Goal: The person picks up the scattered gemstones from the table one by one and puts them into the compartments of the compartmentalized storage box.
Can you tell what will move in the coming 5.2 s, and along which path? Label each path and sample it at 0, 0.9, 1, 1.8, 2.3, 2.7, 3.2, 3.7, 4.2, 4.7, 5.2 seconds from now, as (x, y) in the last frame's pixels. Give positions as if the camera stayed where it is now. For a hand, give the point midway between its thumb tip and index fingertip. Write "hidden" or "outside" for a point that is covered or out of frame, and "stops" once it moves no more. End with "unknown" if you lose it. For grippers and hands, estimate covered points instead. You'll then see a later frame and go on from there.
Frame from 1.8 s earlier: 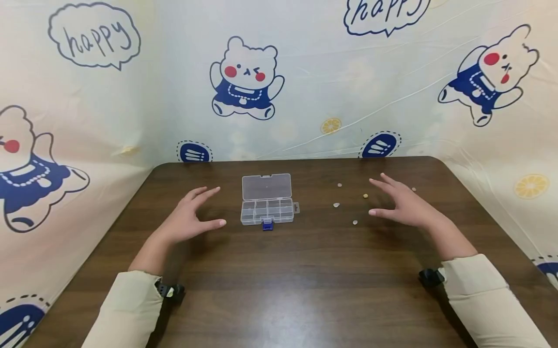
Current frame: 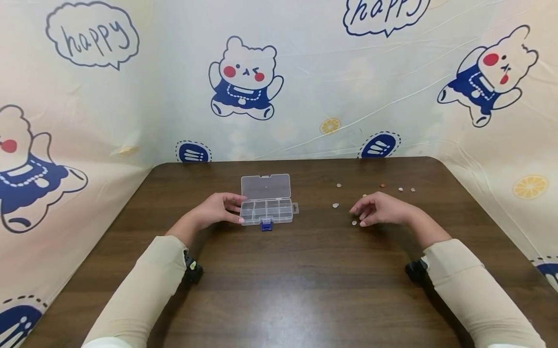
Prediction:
small pale gray gemstone: (354, 222) (354, 223) (354, 223) (355, 222) (350, 215) (342, 206) (332, 201) (325, 199) (315, 200) (304, 197) (294, 195)
right hand: (349, 220) (347, 224) (347, 224) (348, 223) (342, 215) (334, 208) (325, 204) (317, 200) (306, 200) (295, 197) (286, 196)

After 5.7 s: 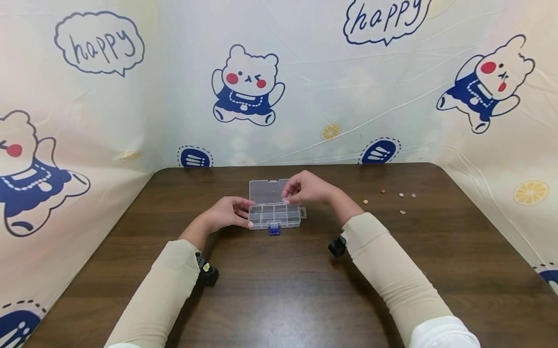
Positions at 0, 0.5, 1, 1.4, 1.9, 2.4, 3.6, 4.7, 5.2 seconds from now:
small pale gray gemstone: (286, 200) (276, 204) (265, 206) (261, 207) (259, 208) stops
right hand: (277, 202) (267, 205) (256, 207) (252, 208) (252, 208) (252, 207) (270, 201) (300, 201) (311, 203)

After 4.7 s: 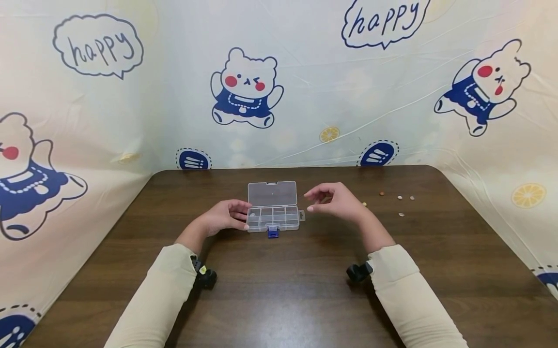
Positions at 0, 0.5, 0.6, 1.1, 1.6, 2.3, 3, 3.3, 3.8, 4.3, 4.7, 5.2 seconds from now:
white gemstone: (335, 213) (335, 213) (335, 213) (335, 213) (335, 213) (335, 213) (336, 213) (336, 214) (336, 212) (334, 207) (330, 206) (323, 207)
right hand: (299, 203) (310, 205) (312, 205) (323, 207) (331, 207) (329, 211) (327, 215) (328, 215) (328, 214) (326, 208) (321, 207) (314, 208)

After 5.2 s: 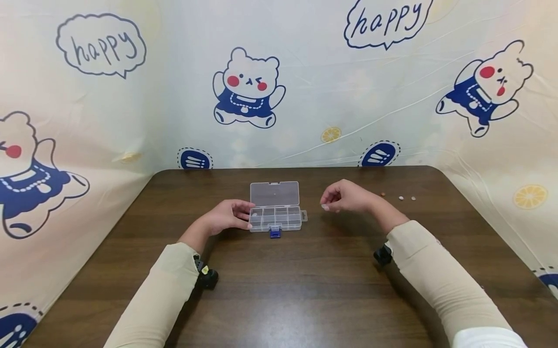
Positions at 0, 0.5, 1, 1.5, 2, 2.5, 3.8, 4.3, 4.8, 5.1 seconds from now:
white gemstone: (325, 207) (317, 203) (310, 202) (299, 199) (290, 196) (279, 199) (273, 211) stops
right hand: (316, 208) (308, 203) (300, 203) (291, 201) (282, 198) (272, 200) (268, 206) (271, 206) (274, 205) (276, 205)

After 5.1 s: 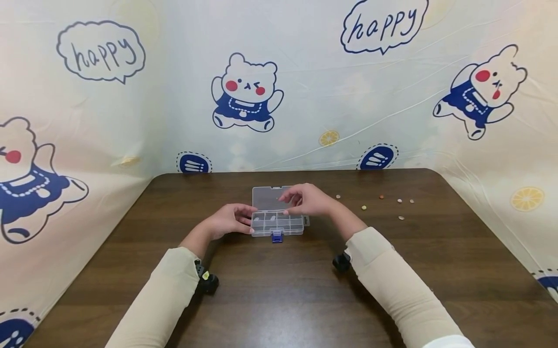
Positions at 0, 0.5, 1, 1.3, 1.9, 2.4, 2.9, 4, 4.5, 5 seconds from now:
right hand: (274, 208) (277, 210) (284, 210) (290, 210) (304, 210) (317, 212) (331, 213) (357, 216) (369, 213) (384, 214)

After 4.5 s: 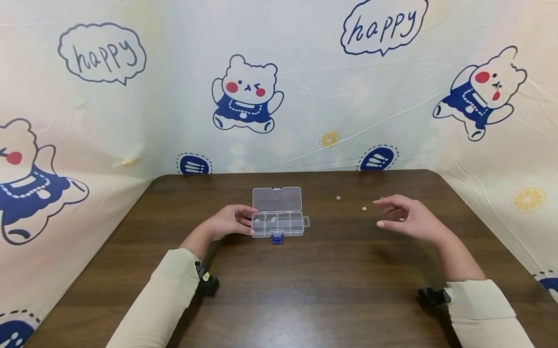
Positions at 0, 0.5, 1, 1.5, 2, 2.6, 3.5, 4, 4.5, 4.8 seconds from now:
small pale gemstone: (402, 219) (402, 219) (402, 219) (402, 219) (402, 219) (402, 219) (401, 219) (401, 218) (398, 215) (392, 214)
right hand: (369, 214) (385, 215) (392, 214) (397, 216) (396, 219) (394, 220) (394, 221) (395, 219) (391, 215) (385, 215)

